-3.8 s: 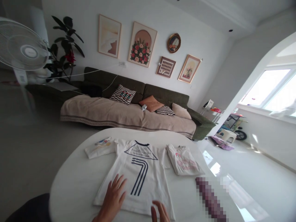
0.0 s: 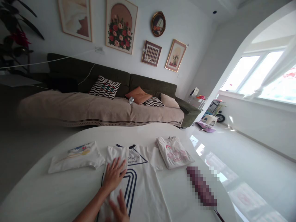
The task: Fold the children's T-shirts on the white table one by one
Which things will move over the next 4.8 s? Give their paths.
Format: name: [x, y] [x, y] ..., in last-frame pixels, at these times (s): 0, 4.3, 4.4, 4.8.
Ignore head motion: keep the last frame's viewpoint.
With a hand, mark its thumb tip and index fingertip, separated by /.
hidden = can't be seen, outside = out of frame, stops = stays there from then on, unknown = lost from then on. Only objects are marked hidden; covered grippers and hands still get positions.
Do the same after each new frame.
white number 7 jersey with navy trim: [133, 184] hidden [124, 212] [128, 195]

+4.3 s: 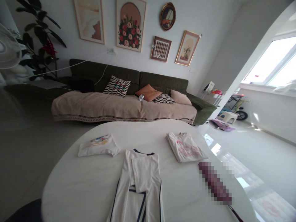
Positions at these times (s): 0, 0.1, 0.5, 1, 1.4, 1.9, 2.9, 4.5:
white number 7 jersey with navy trim: hidden [139, 190] [142, 180] [141, 179] [140, 178] [142, 179] [144, 172] [142, 184]

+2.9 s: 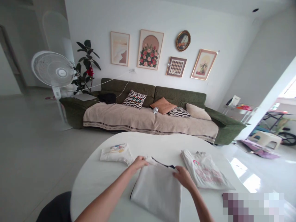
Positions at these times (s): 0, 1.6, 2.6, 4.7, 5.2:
white number 7 jersey with navy trim: [157, 187] [154, 200] [163, 220] [204, 168] [204, 168]
white T-shirt with colorful cartoon print: [117, 153] [117, 153] [117, 153] [150, 210] [152, 174]
left hand: [150, 161]/[148, 162] [157, 209]/[160, 201] [146, 210]/[146, 200] [148, 213]/[151, 212] [145, 186]/[144, 175]
right hand: [177, 174]/[175, 172] [161, 202]/[161, 187] outside [173, 221]/[176, 208] [174, 221]/[177, 209]

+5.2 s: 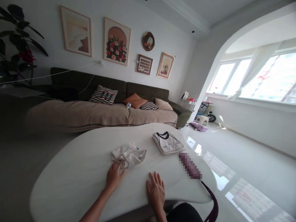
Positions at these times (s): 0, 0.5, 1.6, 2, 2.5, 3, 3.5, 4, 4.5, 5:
white T-shirt with colorful cartoon print: [129, 156] [130, 163] [137, 168] [137, 168] [136, 163] [137, 167] [124, 177] [118, 174] [118, 177] [118, 170]
left hand: [124, 166]/[121, 158] [122, 172]/[123, 171] [116, 174]/[121, 166] [117, 174]/[119, 163] [117, 174]/[120, 163] [116, 171]/[120, 164] [106, 155]/[110, 149] [115, 175]/[115, 165] unknown
right hand: [149, 182]/[150, 173] [149, 180]/[150, 174] [132, 173]/[129, 165] [138, 167]/[136, 161] [137, 142]/[137, 141] [145, 175]/[144, 172] unknown

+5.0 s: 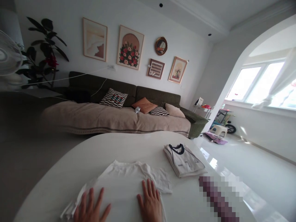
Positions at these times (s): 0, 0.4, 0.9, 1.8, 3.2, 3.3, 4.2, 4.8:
white T-shirt with colorful cartoon print: [121, 196] [129, 184] [133, 180] [131, 185] [134, 192] stops
left hand: [105, 209]/[100, 191] [121, 176]/[117, 166] [125, 167]/[120, 159] [120, 186]/[119, 174] [127, 193]/[125, 179] [128, 187]/[127, 174] [119, 174]/[119, 164] [121, 176]/[121, 165]
right hand: [139, 195]/[144, 182] [144, 177]/[148, 168] [145, 167]/[149, 160] [146, 166]/[148, 159] [148, 206]/[150, 191] [145, 207]/[148, 191] [150, 212]/[154, 195] [131, 169]/[132, 161]

